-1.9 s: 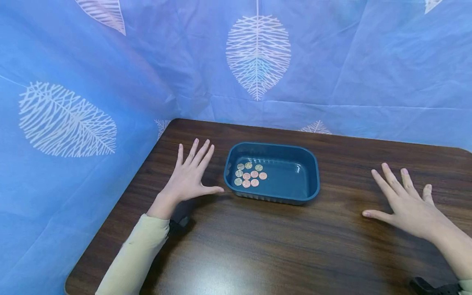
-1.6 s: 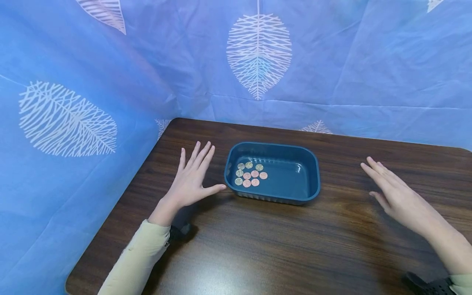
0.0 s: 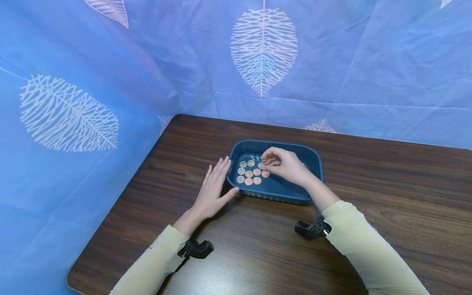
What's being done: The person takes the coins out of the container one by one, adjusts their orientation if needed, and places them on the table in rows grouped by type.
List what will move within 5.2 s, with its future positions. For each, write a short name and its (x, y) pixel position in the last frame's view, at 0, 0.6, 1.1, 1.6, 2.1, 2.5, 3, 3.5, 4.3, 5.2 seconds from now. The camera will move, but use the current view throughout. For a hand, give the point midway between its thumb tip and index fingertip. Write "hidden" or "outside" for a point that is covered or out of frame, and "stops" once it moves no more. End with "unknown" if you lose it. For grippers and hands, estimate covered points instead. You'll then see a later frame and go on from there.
copper coin: (265, 174) (265, 174) (265, 174) (267, 177) (267, 178) (267, 172) (292, 161) (334, 160) (326, 176) (326, 177)
right hand: (268, 164) (269, 170) (269, 174) (271, 177) (272, 177) (270, 172) (298, 158) (340, 157) (330, 173) (331, 165)

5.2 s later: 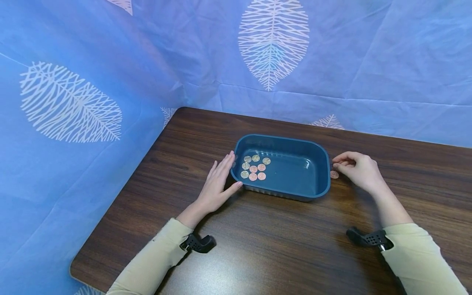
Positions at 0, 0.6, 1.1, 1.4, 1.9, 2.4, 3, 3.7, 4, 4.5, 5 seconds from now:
gold coin: (266, 161) (266, 161) (266, 161) (266, 161) (268, 163) (271, 167) (273, 166) (289, 164) (307, 166) (340, 172) (334, 189)
right hand: (339, 162) (303, 149) (272, 156) (270, 160) (271, 165) (277, 169) (277, 168) (293, 160) (312, 162) (347, 169) (340, 183)

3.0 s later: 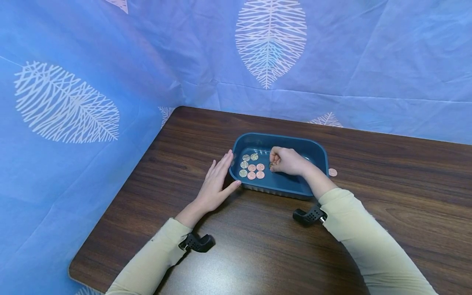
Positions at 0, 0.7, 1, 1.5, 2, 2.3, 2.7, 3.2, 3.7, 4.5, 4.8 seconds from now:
gold coin: (271, 165) (287, 162) (305, 164) (338, 169) (333, 187) stops
right hand: (276, 166) (291, 158) (310, 160) (345, 167) (338, 181) (336, 184) (334, 184) (335, 185) (338, 177) (295, 155) (275, 157)

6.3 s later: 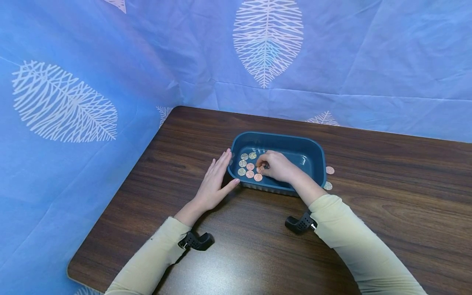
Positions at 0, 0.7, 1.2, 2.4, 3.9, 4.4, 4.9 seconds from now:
copper coin: (260, 170) (264, 171) (266, 171) (268, 164) (340, 168) (341, 172) (340, 173)
right hand: (264, 170) (269, 172) (271, 173) (274, 161) (346, 164) (347, 168) (347, 170)

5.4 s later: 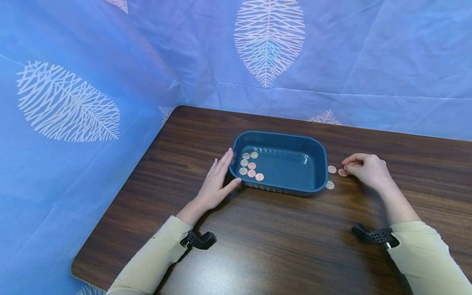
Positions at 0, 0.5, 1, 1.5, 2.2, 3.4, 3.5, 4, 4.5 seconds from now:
copper coin: (260, 176) (260, 176) (260, 176) (259, 176) (261, 177) (275, 168) (282, 167) (316, 165) (352, 169)
right hand: (349, 164) (313, 148) (268, 161) (263, 174) (266, 180) (277, 168) (284, 166) (319, 161) (355, 165)

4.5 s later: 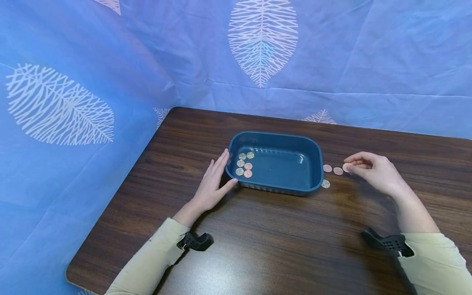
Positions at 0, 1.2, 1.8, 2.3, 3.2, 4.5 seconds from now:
right hand: (350, 164) (354, 170) (356, 169) (349, 154) (281, 151) (253, 173)

